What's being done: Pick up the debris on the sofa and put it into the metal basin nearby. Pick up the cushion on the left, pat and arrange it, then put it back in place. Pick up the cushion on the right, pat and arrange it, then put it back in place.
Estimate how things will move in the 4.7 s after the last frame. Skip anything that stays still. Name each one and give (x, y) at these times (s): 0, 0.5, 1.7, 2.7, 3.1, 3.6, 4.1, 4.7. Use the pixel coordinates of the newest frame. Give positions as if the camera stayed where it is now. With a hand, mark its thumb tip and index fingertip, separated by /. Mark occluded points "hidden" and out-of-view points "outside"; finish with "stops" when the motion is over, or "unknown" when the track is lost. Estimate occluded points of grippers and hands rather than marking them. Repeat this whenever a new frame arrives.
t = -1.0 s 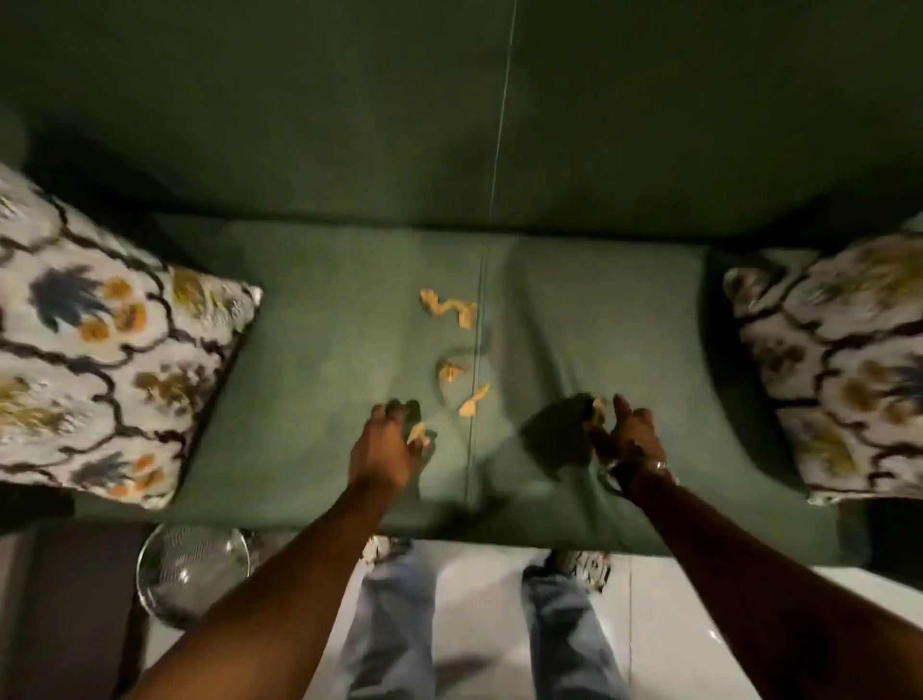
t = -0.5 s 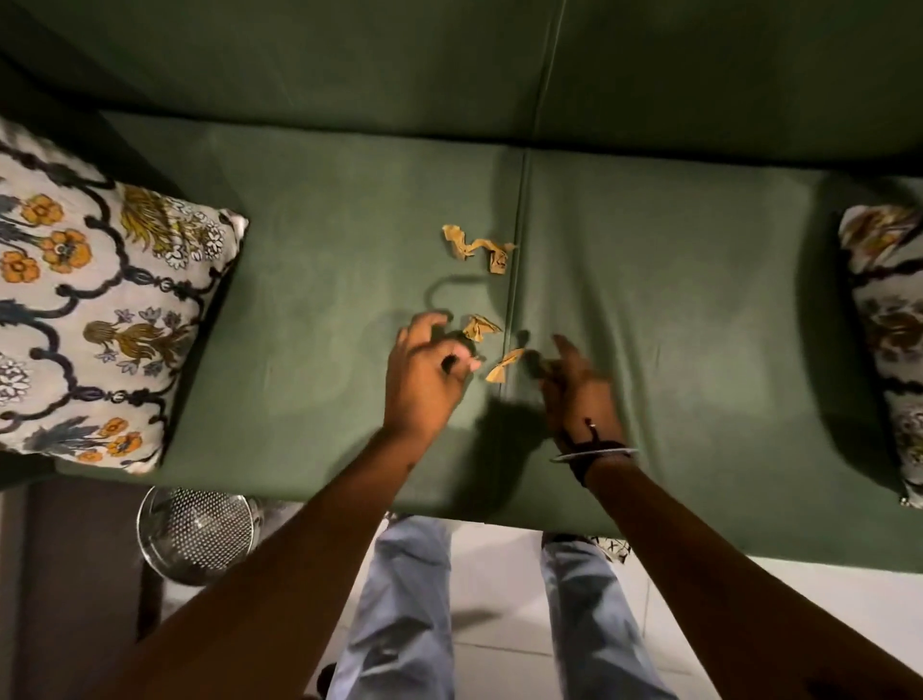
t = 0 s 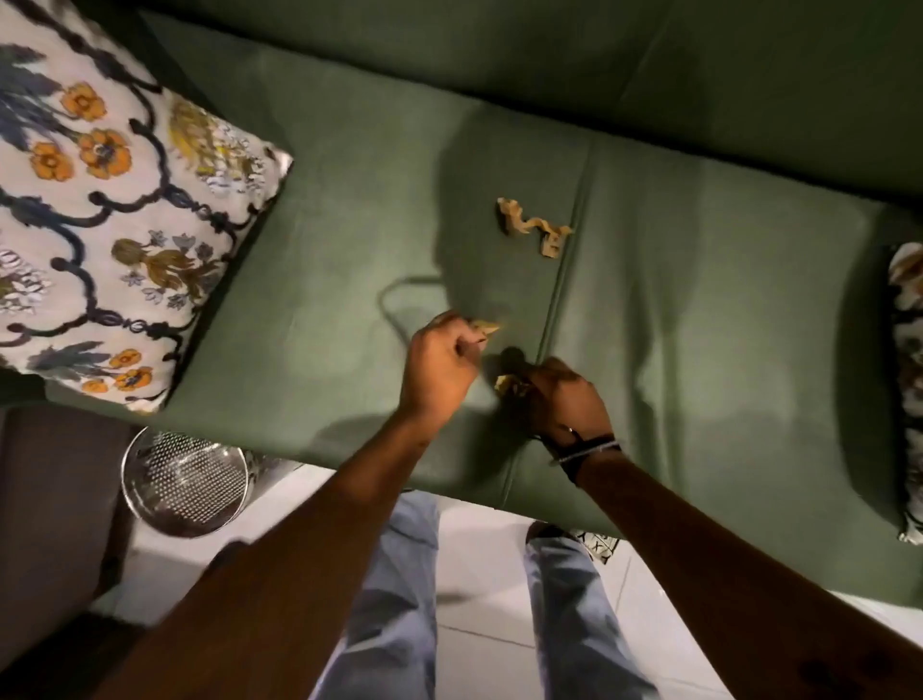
long twisted tan scrap: (534, 227) hidden (435, 309) hidden hidden hidden hidden hidden
floral patterned cushion: (108, 209) (108, 209) (108, 209) (26, 166) (122, 24) outside (381, 152) (381, 152)
floral patterned cushion: (910, 382) (910, 382) (910, 382) (910, 382) (910, 382) (910, 382) (910, 382) outside
left hand: (468, 344)/(470, 355) (175, 503)/(174, 500) (406, 318)/(414, 307) outside outside outside outside outside
right hand: (515, 380)/(518, 375) (193, 497)/(204, 473) (473, 313)/(465, 314) (68, 81)/(144, 15) (77, 23)/outside (321, 50)/outside outside outside

